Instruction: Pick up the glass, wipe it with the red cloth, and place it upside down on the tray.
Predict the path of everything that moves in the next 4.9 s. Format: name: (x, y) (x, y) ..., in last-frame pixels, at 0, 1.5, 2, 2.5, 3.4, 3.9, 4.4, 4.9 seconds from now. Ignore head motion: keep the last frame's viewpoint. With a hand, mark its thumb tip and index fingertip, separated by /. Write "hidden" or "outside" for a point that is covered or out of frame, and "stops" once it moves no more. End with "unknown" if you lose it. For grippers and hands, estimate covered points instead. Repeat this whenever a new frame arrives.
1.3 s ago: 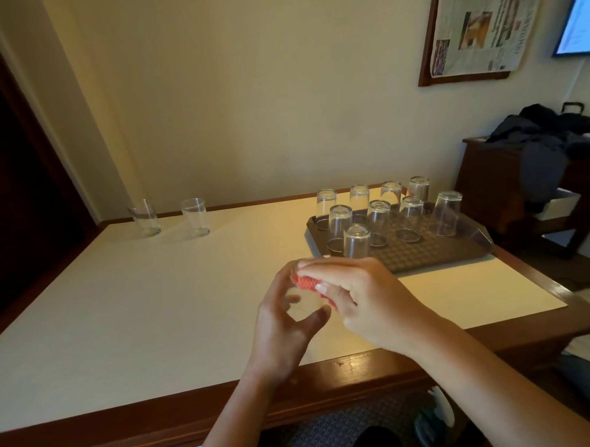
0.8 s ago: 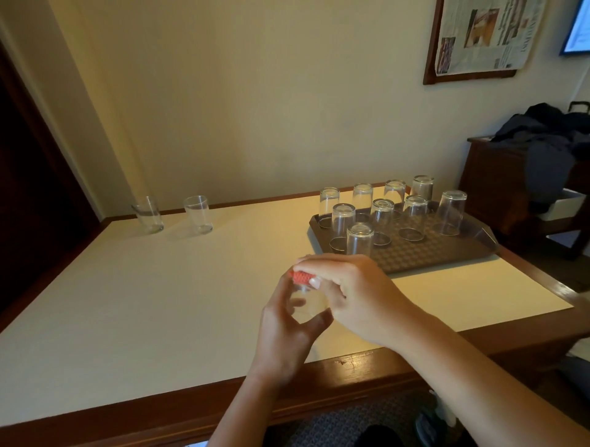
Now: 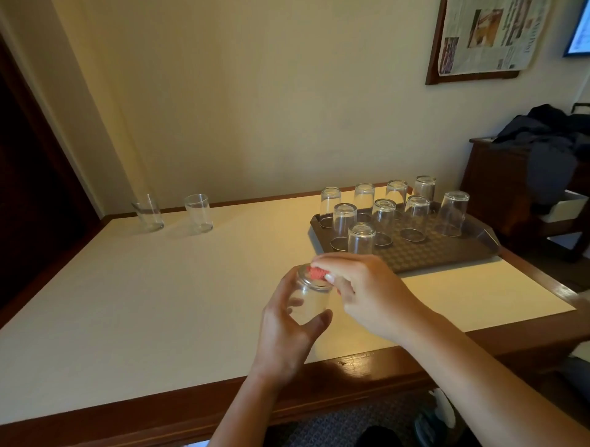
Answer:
red cloth: (318, 275) (422, 303) (462, 290) (462, 290) (462, 290) (287, 284) (256, 253) (254, 251)
clear drinking glass: (310, 299) (361, 275) (413, 239) (404, 241) stops
left hand: (330, 311)/(312, 269) (383, 287)/(365, 259) (434, 240)/(408, 221) (424, 243)/(393, 221) (345, 307)/(325, 289) (224, 277)/(207, 273) (209, 236)/(190, 234) (209, 219)/(191, 219)
right hand: (333, 273)/(315, 269) (422, 314)/(418, 290) (450, 305)/(458, 281) (448, 303)/(459, 274) (396, 321)/(409, 282) (268, 302)/(283, 267) (242, 270)/(255, 242) (239, 270)/(254, 240)

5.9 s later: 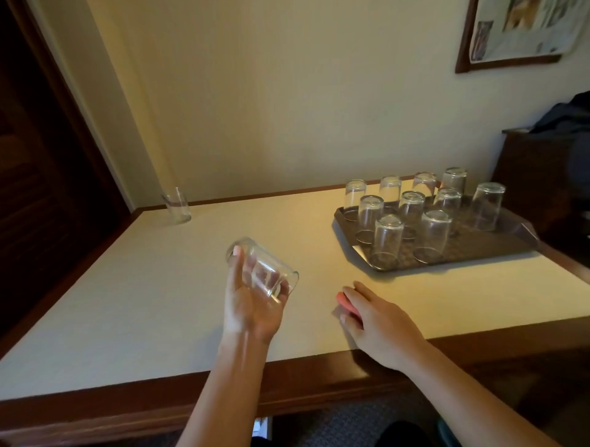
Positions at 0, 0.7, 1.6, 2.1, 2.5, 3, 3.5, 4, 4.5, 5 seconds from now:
red cloth: (347, 302) (370, 288) (375, 261) (370, 259) (374, 258) (388, 258) (365, 271) (380, 242) (369, 261) (372, 252)
clear drinking glass: (264, 269) (308, 276) (351, 266) (344, 253) (349, 257) (363, 267) (338, 262) (354, 264) (344, 249) (344, 253)
left hand: (243, 247)/(264, 251) (293, 256)/(308, 260) (360, 258)/(353, 236) (360, 236)/(354, 227) (349, 239)/(360, 236) (366, 248)/(366, 229) (343, 240)/(350, 239) (344, 242)/(364, 236) (353, 235)/(356, 234) (333, 237)/(342, 222)
right hand: (344, 312)/(340, 286) (366, 265)/(365, 238) (379, 245)/(375, 221) (369, 255)/(366, 227) (374, 256)/(373, 229) (388, 251)/(390, 222) (360, 275)/(357, 245) (378, 242)/(379, 213) (367, 262)/(365, 230) (372, 253)/(372, 227)

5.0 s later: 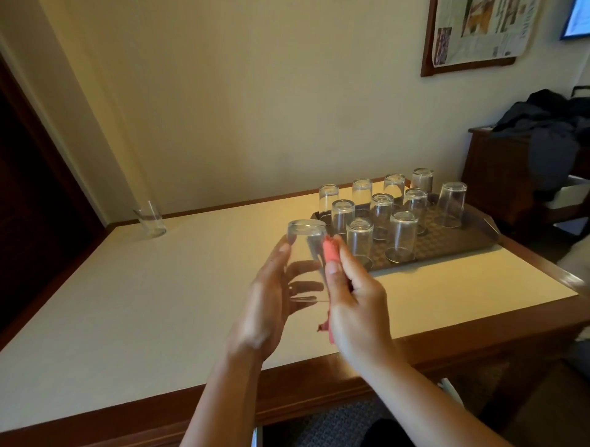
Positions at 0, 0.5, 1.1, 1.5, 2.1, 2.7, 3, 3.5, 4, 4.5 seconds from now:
red cloth: (330, 260) (332, 265) (333, 257) (332, 252) (324, 273) (332, 270) (337, 257) (318, 286) (332, 260) (325, 255)
clear drinking glass: (308, 262) (309, 267) (311, 273) (311, 277) (299, 268) (308, 276) (314, 281) (296, 271) (310, 272) (303, 266)
left hand: (296, 247)/(306, 230) (311, 255)/(309, 241) (300, 260)/(307, 242) (304, 266)/(311, 244) (306, 256)/(306, 242) (305, 261)/(303, 243) (307, 266)/(312, 246) (311, 262)/(300, 255) (297, 259)/(306, 242) (304, 259)/(301, 240)
right hand: (331, 261)/(328, 236) (329, 262)/(330, 230) (333, 254)/(326, 227) (333, 251)/(331, 223) (323, 272)/(320, 244) (329, 271)/(332, 242) (337, 259)/(338, 234) (315, 285)/(307, 260) (332, 260)/(333, 232) (325, 255)/(322, 230)

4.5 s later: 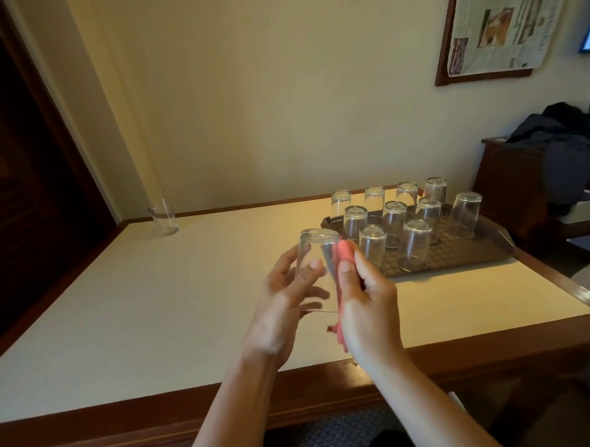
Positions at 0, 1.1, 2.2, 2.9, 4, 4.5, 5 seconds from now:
red cloth: (343, 260) (334, 265) (345, 269) (351, 268) (342, 279) (344, 294) (327, 256)
clear drinking glass: (319, 270) (311, 265) (320, 260) (325, 265) (318, 267) (320, 270) (322, 290)
left hand: (321, 264)/(317, 244) (316, 256)/(315, 240) (328, 252)/(328, 247) (331, 261)/(326, 241) (323, 262)/(306, 238) (339, 265)/(315, 243) (342, 306)/(321, 260)
right hand: (343, 260)/(340, 235) (334, 267)/(330, 237) (344, 270)/(345, 239) (349, 272)/(351, 242) (341, 280)/(345, 250) (346, 273)/(342, 248) (339, 255)/(324, 238)

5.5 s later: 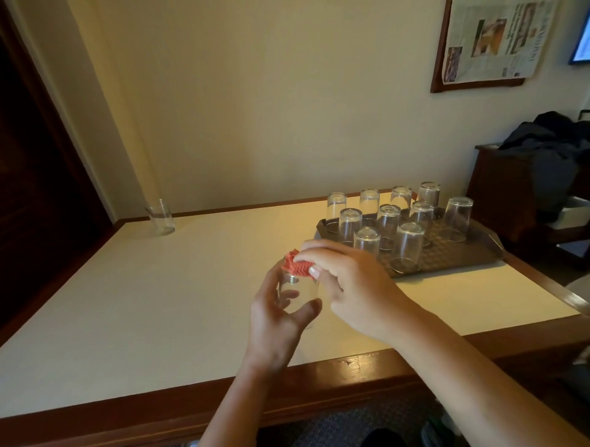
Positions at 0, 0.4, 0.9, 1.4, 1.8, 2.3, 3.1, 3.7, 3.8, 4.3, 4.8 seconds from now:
red cloth: (298, 265) (312, 260) (300, 269) (300, 261) (311, 266) (308, 266) (326, 265) (320, 264) (334, 267) (321, 272) (321, 267)
clear drinking glass: (300, 292) (301, 290) (301, 295) (306, 293) (302, 292) (309, 295) (328, 305) (326, 298) (319, 292) (318, 297) (326, 303)
left hand: (319, 301)/(300, 263) (323, 302)/(302, 265) (322, 305)/(305, 266) (327, 300)/(312, 264) (321, 303)/(306, 264) (329, 307)/(316, 264) (347, 316)/(338, 278) (345, 308)/(337, 271) (339, 305)/(327, 265) (339, 307)/(329, 268) (343, 312)/(334, 274)
right hand: (320, 271)/(297, 261) (323, 256)/(306, 248) (317, 267)/(299, 264) (321, 262)/(301, 257) (327, 262)/(308, 257) (327, 266)/(308, 262) (343, 262)/(324, 259) (340, 263)/(321, 263) (348, 262)/(329, 261) (341, 272)/(320, 270) (338, 265)/(319, 262)

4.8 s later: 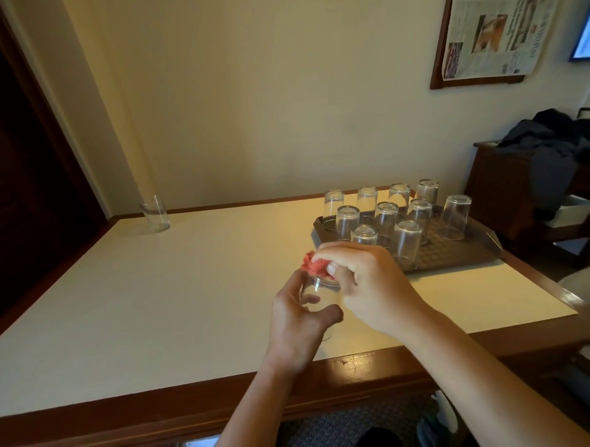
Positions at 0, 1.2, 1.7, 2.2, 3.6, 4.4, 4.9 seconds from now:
red cloth: (316, 266) (499, 287) (498, 285) (498, 285) (229, 265) (214, 246) (220, 254)
clear drinking glass: (322, 303) (469, 246) (442, 236) stops
left hand: (339, 312)/(330, 274) (493, 251)/(470, 233) (462, 237)/(425, 218) (466, 242)/(424, 226) (176, 267)/(157, 262) (166, 212)/(144, 216) (177, 216)/(158, 215)
right hand: (334, 265)/(314, 262) (486, 298)/(491, 286) (484, 297)/(492, 273) (482, 298)/(492, 272) (216, 281)/(230, 255) (200, 260)/(212, 240) (211, 262)/(218, 245)

